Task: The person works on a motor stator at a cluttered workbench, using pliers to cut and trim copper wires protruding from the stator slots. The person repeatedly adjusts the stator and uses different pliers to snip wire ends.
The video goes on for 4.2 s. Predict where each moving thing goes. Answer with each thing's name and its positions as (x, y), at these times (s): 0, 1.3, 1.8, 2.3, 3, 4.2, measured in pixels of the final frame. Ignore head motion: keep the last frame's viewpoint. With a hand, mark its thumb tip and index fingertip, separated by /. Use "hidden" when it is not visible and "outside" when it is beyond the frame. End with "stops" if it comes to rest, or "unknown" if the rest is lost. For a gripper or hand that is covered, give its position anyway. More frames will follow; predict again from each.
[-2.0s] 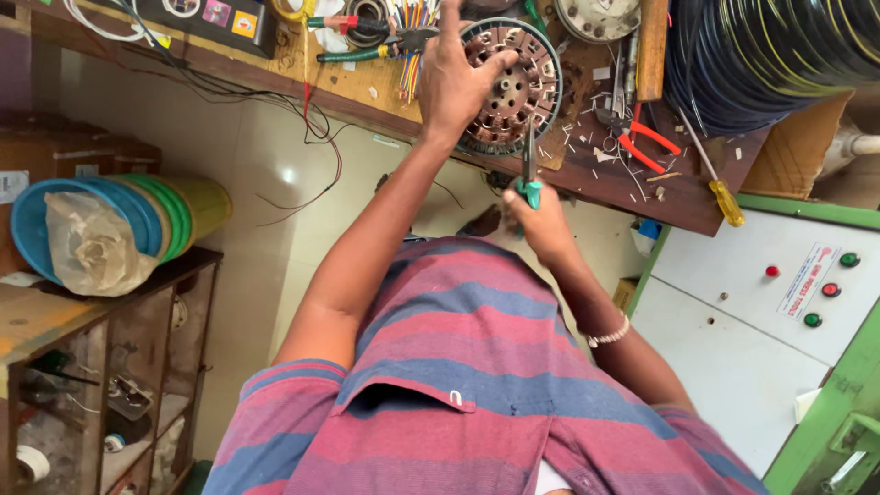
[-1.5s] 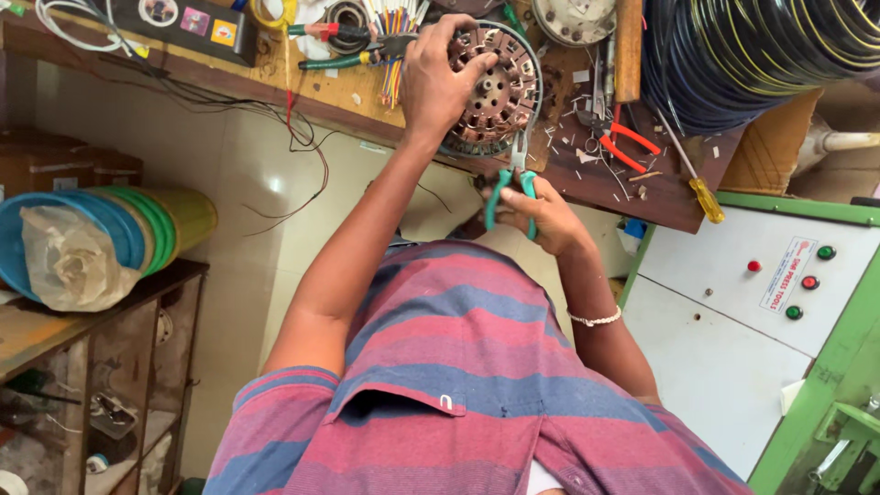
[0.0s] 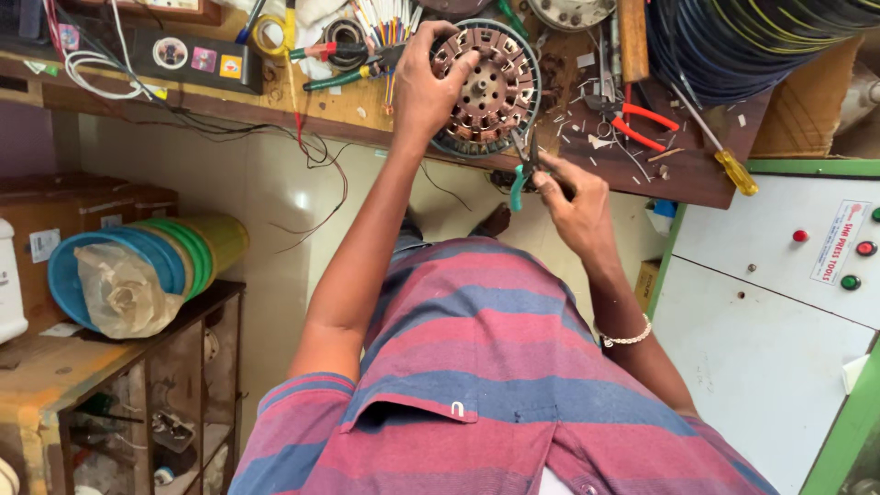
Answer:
teal-handled long-nose pliers: (529, 168) (519, 174) (531, 181) (565, 151) (587, 154) (588, 143)
round motor stator: (481, 87) (481, 89) (480, 86) (487, 86) (494, 84) (499, 89)
right hand: (538, 174)/(541, 150) (507, 196)/(501, 168) (513, 189)/(520, 174) (573, 146)/(578, 135) (578, 160)/(579, 124) (579, 162)/(578, 130)

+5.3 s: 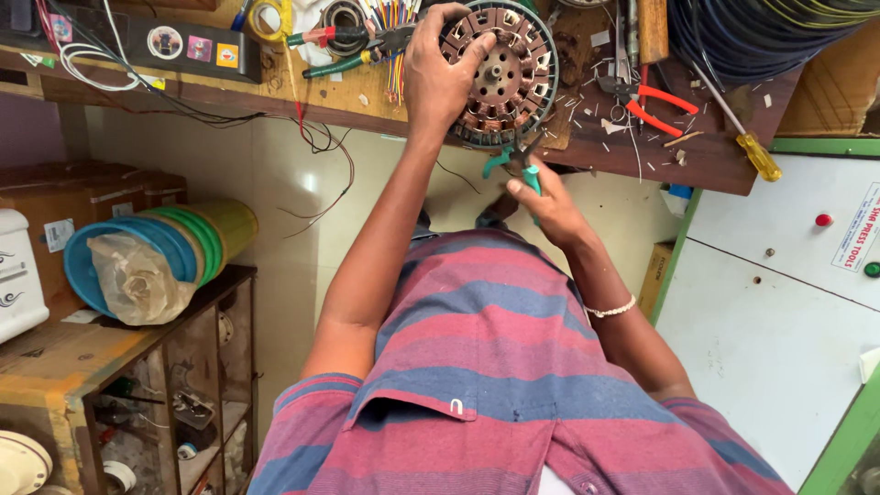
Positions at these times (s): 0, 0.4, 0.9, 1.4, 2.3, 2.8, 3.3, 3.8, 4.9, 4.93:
teal-handled long-nose pliers: (517, 162) (533, 175) (522, 174) (554, 167) (545, 178) (534, 164) (534, 173) (525, 161) (598, 132) (595, 136)
right hand: (513, 182)/(509, 153) (520, 185)/(511, 188) (518, 190)/(495, 168) (531, 171)/(535, 156) (544, 188)/(552, 152) (532, 171)/(545, 135) (543, 161)/(509, 180) (506, 174)/(508, 146) (598, 132)/(607, 115) (596, 144)/(604, 126)

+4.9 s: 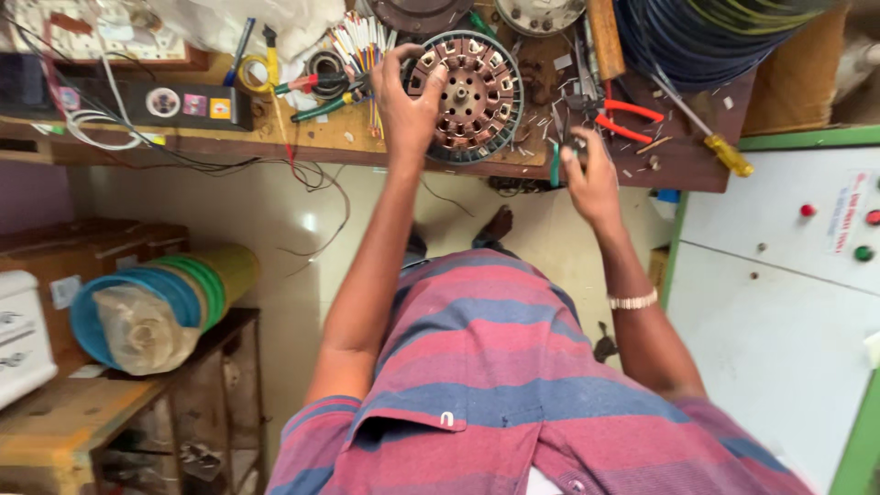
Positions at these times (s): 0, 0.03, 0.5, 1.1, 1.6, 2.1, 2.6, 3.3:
teal-handled long-nose pliers: (562, 150) (560, 154) (503, 172) (499, 189) (491, 177) (498, 163) (543, 158) (555, 143)
left hand: (441, 71)/(417, 51) (440, 67)/(418, 47) (457, 68)/(430, 46) (455, 67)/(428, 48) (454, 63)/(423, 45) (452, 59)/(414, 26) (442, 70)/(411, 58) (452, 86)/(423, 70)
right hand: (562, 150)/(569, 134) (561, 161)/(567, 144) (505, 185)/(510, 161) (510, 177)/(485, 204) (478, 192)/(470, 183) (486, 170)/(492, 163) (534, 154)/(550, 146) (568, 145)/(560, 114)

